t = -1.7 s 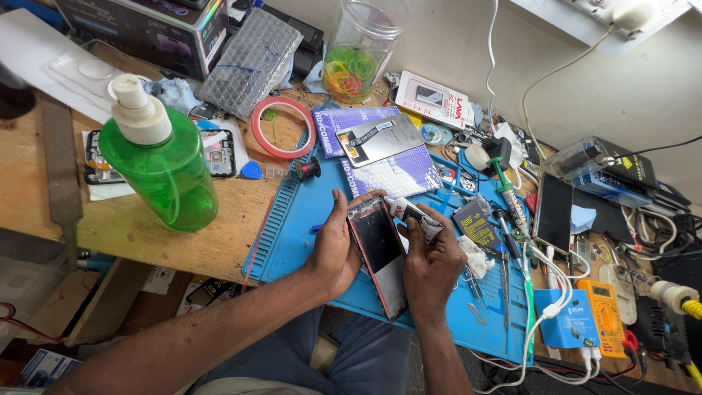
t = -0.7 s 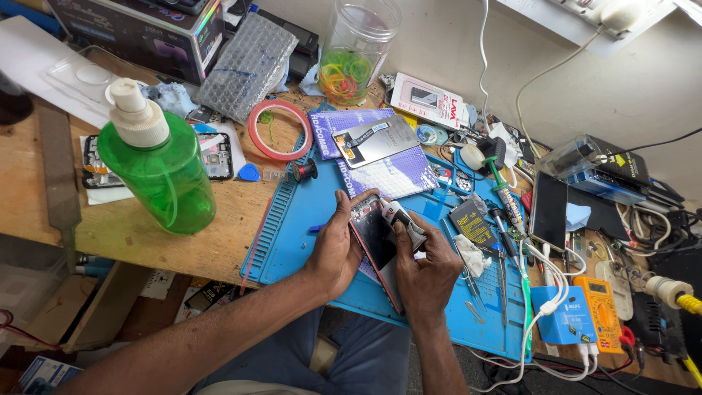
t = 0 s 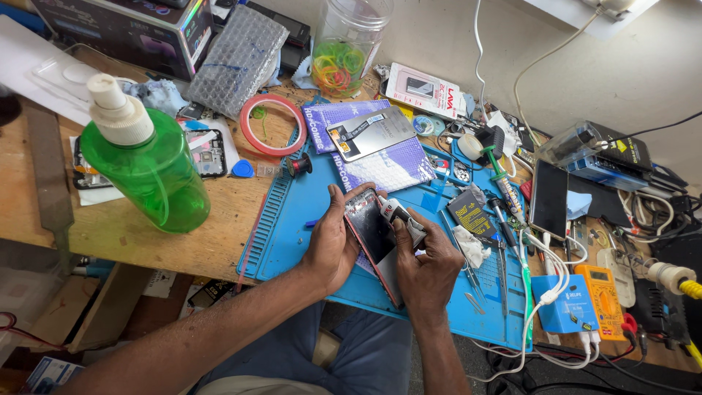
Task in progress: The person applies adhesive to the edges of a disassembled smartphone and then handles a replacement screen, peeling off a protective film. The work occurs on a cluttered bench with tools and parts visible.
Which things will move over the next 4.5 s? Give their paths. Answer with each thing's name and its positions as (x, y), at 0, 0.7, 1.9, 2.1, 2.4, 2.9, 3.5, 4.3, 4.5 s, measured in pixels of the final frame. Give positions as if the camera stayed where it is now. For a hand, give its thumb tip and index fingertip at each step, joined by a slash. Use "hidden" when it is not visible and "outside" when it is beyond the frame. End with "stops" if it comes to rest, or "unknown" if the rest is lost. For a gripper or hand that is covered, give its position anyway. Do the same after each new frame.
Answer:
white and black glue tube: (403, 222) (407, 232) (416, 242) (417, 243) (420, 247) (426, 254) (429, 260) (433, 268) (433, 269)
left hand: (329, 186)/(377, 188) (325, 186)/(371, 185) (325, 183)/(368, 183) (326, 184)/(368, 182) (326, 183)/(369, 183) (324, 183)/(366, 182) stops
right hand: (397, 223)/(408, 210) (403, 232)/(413, 220) (411, 244)/(422, 232) (412, 246)/(423, 234) (416, 251)/(426, 238) (418, 256)/(430, 243) (423, 262)/(434, 249) (428, 271)/(440, 259) (429, 272)/(441, 260)

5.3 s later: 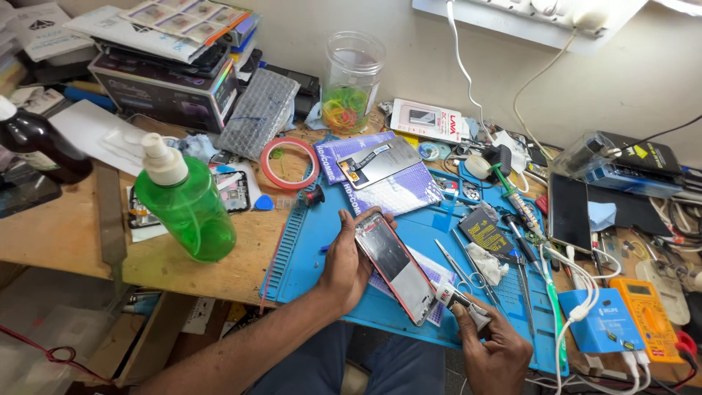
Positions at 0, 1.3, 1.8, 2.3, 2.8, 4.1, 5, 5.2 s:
red-edged smartphone frame: (396, 268) (398, 262) (414, 273) (426, 279) (424, 277) (423, 276) (419, 274) (406, 263)
white and black glue tube: (461, 305) (476, 313) (474, 320) (474, 326) (473, 332) (469, 353) (485, 351) (443, 314)
left hand: (339, 212)/(380, 209) (341, 216)/(381, 207) (365, 256)/(394, 217) (397, 285)/(411, 226) (395, 283)/(410, 225) (395, 289)/(409, 230) (357, 268)/(405, 223) (329, 232)/(394, 213)
right hand: (458, 310)/(469, 295) (470, 317)/(482, 304) (467, 326)/(479, 313) (467, 327)/(479, 315) (463, 333)/(475, 321) (460, 357)/(472, 343) (485, 356)/(485, 348) (440, 321)/(451, 302)

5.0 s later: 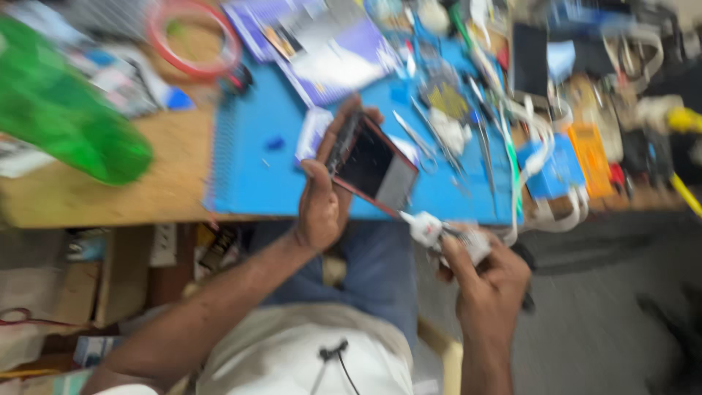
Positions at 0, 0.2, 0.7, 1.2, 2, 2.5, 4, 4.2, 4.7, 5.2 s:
red-edged smartphone frame: (374, 165) (358, 154) stops
white and black glue tube: (444, 236) (401, 206) (367, 168) (364, 166) (362, 167) (360, 169) (353, 175) stops
left hand: (295, 166)/(353, 104) (254, 125)/(338, 91) (267, 127)/(342, 98) (270, 129)/(343, 101) (272, 129)/(343, 101) stops
right hand: (444, 240)/(444, 233) (399, 213)/(410, 192) (362, 176)/(377, 153) (359, 176)/(375, 151) (357, 176)/(373, 154) (355, 177)/(369, 155) (348, 186)/(362, 164) (347, 187)/(361, 165) stops

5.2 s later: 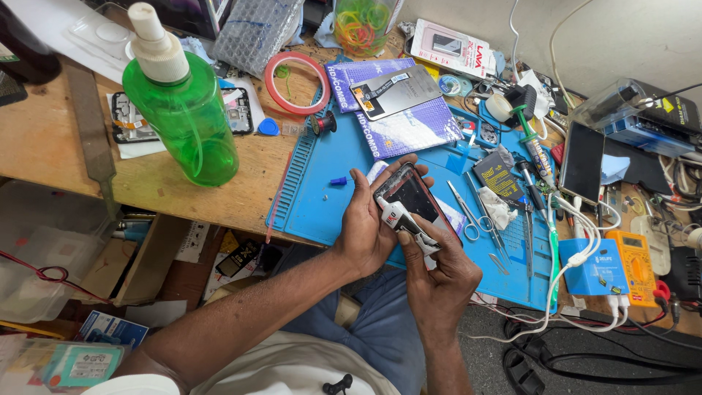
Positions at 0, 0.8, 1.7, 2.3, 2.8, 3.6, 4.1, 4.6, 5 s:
white and black glue tube: (409, 225) (414, 224) (413, 224) (415, 226) (413, 228) (415, 234) (418, 238) (421, 244) (422, 249)
right hand: (403, 236)/(415, 218) (411, 232)/(421, 213) (410, 232)/(421, 213) (410, 232)/(424, 214) (409, 234)/(422, 217) (413, 238)/(425, 222) (414, 242)/(429, 226) (418, 250)/(429, 231) (418, 255)/(430, 238)

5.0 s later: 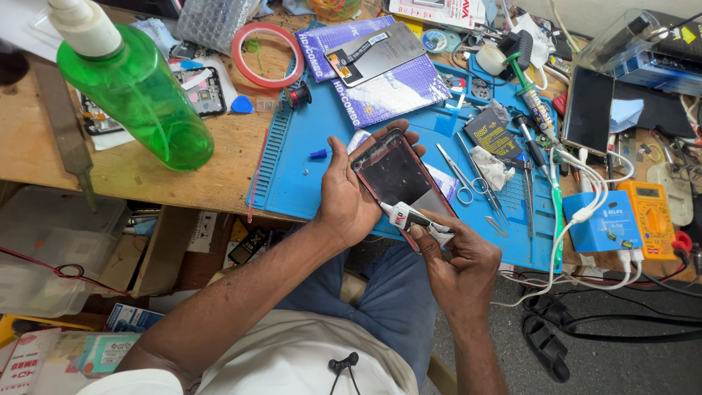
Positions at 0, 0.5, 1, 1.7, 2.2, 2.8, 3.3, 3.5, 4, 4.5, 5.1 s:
red-edged smartphone frame: (403, 184) (401, 185) (402, 184) (398, 179) (397, 181) (391, 182) (392, 183) (388, 182) (395, 169) stops
white and black glue tube: (419, 222) (420, 229) (425, 235) (434, 246) (441, 257) (446, 263) (433, 261) (446, 262) (490, 254) (466, 251) (466, 248)
left hand: (324, 133)/(402, 125) (323, 131)/(398, 124) (322, 131)/(396, 125) (318, 130)/(392, 120) (317, 131)/(391, 120) (314, 132)/(388, 119) (317, 131)/(390, 121) (314, 134)/(383, 122) (301, 127)/(373, 103) (298, 131)/(373, 99) (298, 130)/(373, 97)
right hand: (415, 228)/(427, 210) (417, 235)/(429, 216) (421, 242)/(432, 224) (430, 254)/(441, 235) (436, 264)/(447, 245) (443, 273)/(453, 252) (447, 279)/(433, 249) (471, 282)/(453, 250) (489, 260)/(495, 245) (462, 256)/(472, 240) (460, 255)/(469, 238)

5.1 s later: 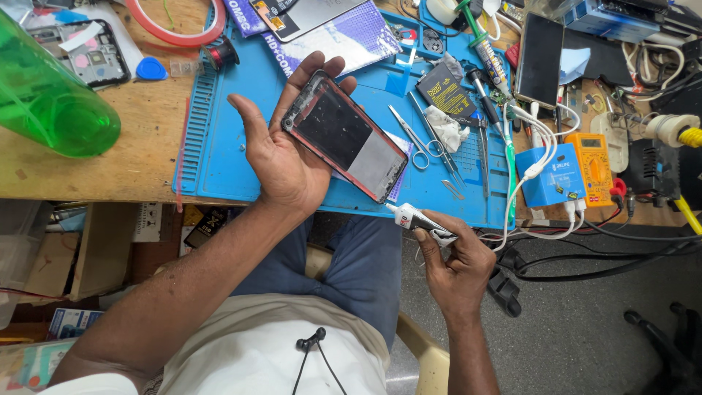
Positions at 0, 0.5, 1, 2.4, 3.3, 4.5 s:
red-edged smartphone frame: (346, 137) (345, 137) (342, 140) (324, 159) stops
white and black glue tube: (423, 224) (423, 225) (442, 226) (460, 239) (321, 178) (186, 137)
crumpled white cloth: (446, 128) (446, 128) (446, 128) (414, 224) (172, 67) (157, 65)
small blue glue cap: (251, 126) (251, 126) (251, 126) (251, 126) (251, 126) (221, 86)
left hand: (224, 98)/(316, 57) (227, 99)/(316, 59) (219, 82)/(319, 61) (432, 207)/(419, 201) (188, 123)/(149, 44) (214, 145)/(210, 117)
right hand: (418, 231)/(427, 213) (417, 232)/(426, 214) (441, 230)/(447, 214) (458, 241)/(464, 220) (317, 186)/(330, 160) (232, 85)/(228, 70)

